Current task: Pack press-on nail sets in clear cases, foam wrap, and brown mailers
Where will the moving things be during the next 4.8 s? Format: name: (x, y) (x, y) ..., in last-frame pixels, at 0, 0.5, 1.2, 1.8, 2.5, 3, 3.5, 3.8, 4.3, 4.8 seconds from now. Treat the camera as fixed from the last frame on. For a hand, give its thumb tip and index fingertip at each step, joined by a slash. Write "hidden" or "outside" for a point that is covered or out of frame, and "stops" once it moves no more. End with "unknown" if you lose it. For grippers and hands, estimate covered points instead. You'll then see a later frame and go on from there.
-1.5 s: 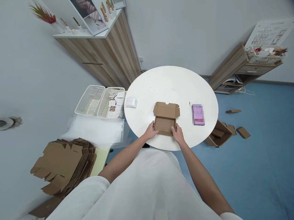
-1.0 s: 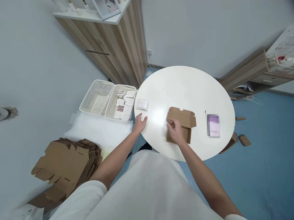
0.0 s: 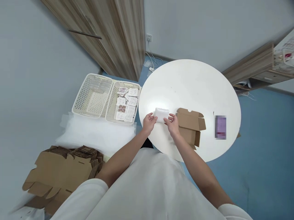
brown cardboard mailer box: (189, 130) (189, 130) (189, 130) (189, 130) (192, 131) (190, 138) (189, 139) (187, 138) (192, 138) (193, 134)
white foam-wrapped packet: (161, 115) (193, 136) (195, 140) (199, 143) (199, 143) (199, 143) hidden hidden hidden hidden
left hand: (156, 117)/(153, 114) (185, 135)/(184, 132) (186, 140)/(185, 135) (186, 146)/(175, 128) (180, 123)/(181, 121) (175, 127)/(178, 127) (183, 143)/(175, 130) (182, 151)/(179, 131) (185, 142)/(184, 134) (187, 134)/(183, 126)
right hand: (165, 118)/(169, 115) (194, 138)/(192, 134) (192, 138)/(190, 135) (208, 125)/(201, 125) (213, 127)/(204, 122) (219, 134)/(202, 130) (202, 145)/(200, 134) (194, 153)/(197, 138) (202, 143)/(199, 135) unknown

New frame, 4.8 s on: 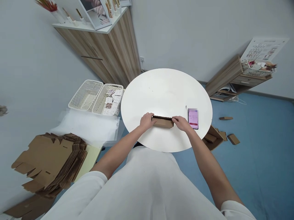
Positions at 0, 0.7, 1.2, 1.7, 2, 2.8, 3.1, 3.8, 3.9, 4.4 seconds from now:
brown cardboard mailer box: (163, 122) (162, 123) (162, 123) (162, 124) (162, 125) (153, 129) (152, 134) (158, 135) (173, 139) (248, 148)
left hand: (157, 121)/(154, 116) (154, 124)/(156, 117) (152, 122)/(155, 118) (152, 125)/(155, 119) (153, 124)/(153, 119) (146, 135)/(147, 128) (145, 133)/(143, 127) (151, 135)/(150, 128) (164, 135)/(163, 131) (229, 146)/(222, 137)

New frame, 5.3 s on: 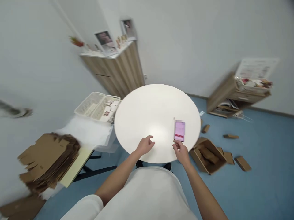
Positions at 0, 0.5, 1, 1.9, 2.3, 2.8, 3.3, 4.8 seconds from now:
card of brown press-on nails: (106, 113) (106, 113) (106, 113) (107, 115) (107, 115) (101, 108) (109, 114) (128, 126)
left hand: (154, 143)/(154, 138) (112, 147)/(115, 140) (98, 138)/(99, 133) (106, 117)/(107, 115) (105, 116)/(106, 115) (98, 109)/(99, 107) (102, 114)/(105, 113) (121, 134)/(124, 121)
right hand: (174, 145)/(173, 142) (125, 141)/(127, 139) (113, 130)/(114, 130) (107, 117)/(107, 113) (107, 114)/(107, 113) (102, 105)/(103, 105) (110, 114)/(114, 110) (129, 129)/(133, 130)

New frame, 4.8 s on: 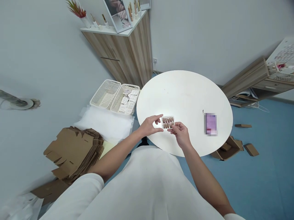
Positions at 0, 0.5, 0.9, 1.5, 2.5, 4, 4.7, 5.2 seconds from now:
card of brown press-on nails: (168, 122) (166, 124) (157, 121) (144, 115) (144, 113) (144, 108) stops
left hand: (163, 132)/(164, 116) (160, 131)/(162, 117) (153, 126)/(153, 117) (142, 120)/(143, 114) (142, 120)/(141, 112) (135, 134)/(135, 129) (98, 127)/(100, 121) (109, 101)/(109, 98)
right hand: (173, 126)/(174, 126) (170, 132)/(172, 118) (161, 128)/(162, 116) (148, 120)/(149, 112) (144, 119)/(149, 113) (145, 126)/(145, 124) (113, 119)/(116, 116) (114, 97)/(114, 94)

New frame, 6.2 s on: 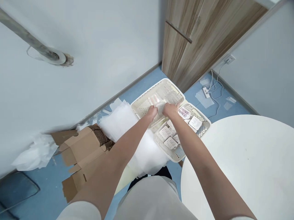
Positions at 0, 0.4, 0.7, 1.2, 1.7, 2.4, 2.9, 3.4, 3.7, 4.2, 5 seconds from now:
clear hinged plastic case: (160, 108) (159, 110) (153, 116) (151, 193) outside outside outside outside outside outside outside
left hand: (158, 110)/(157, 108) (153, 111)/(152, 108) (147, 120)/(145, 111) (141, 207)/(140, 175) outside outside outside outside outside outside outside
right hand: (166, 111)/(167, 107) (163, 111)/(163, 107) (163, 119)/(160, 112) outside/(166, 201) outside outside outside outside outside outside outside

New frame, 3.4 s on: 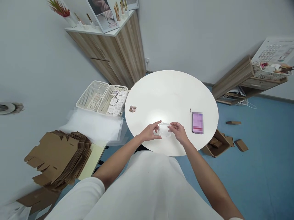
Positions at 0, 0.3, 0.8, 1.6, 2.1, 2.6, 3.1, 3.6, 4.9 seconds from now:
clear hinged plastic case: (164, 130) (164, 130) (166, 130) (166, 129) (165, 126) (163, 128) (164, 126) (163, 122) (163, 122)
left hand: (161, 139)/(163, 122) (161, 139)/(162, 124) (164, 138)/(164, 124) (164, 138)/(162, 125) (161, 137)/(160, 131) (159, 136)/(159, 130) (159, 138)/(159, 132) (153, 135)/(153, 129) (131, 115)/(132, 106)
right hand: (170, 127)/(170, 125) (167, 139)/(167, 127) (168, 138)/(166, 129) (168, 136)/(168, 128) (172, 124)/(170, 121) (168, 135)/(168, 130) (167, 138)/(168, 133) (167, 135)/(170, 130) (137, 114)/(138, 107)

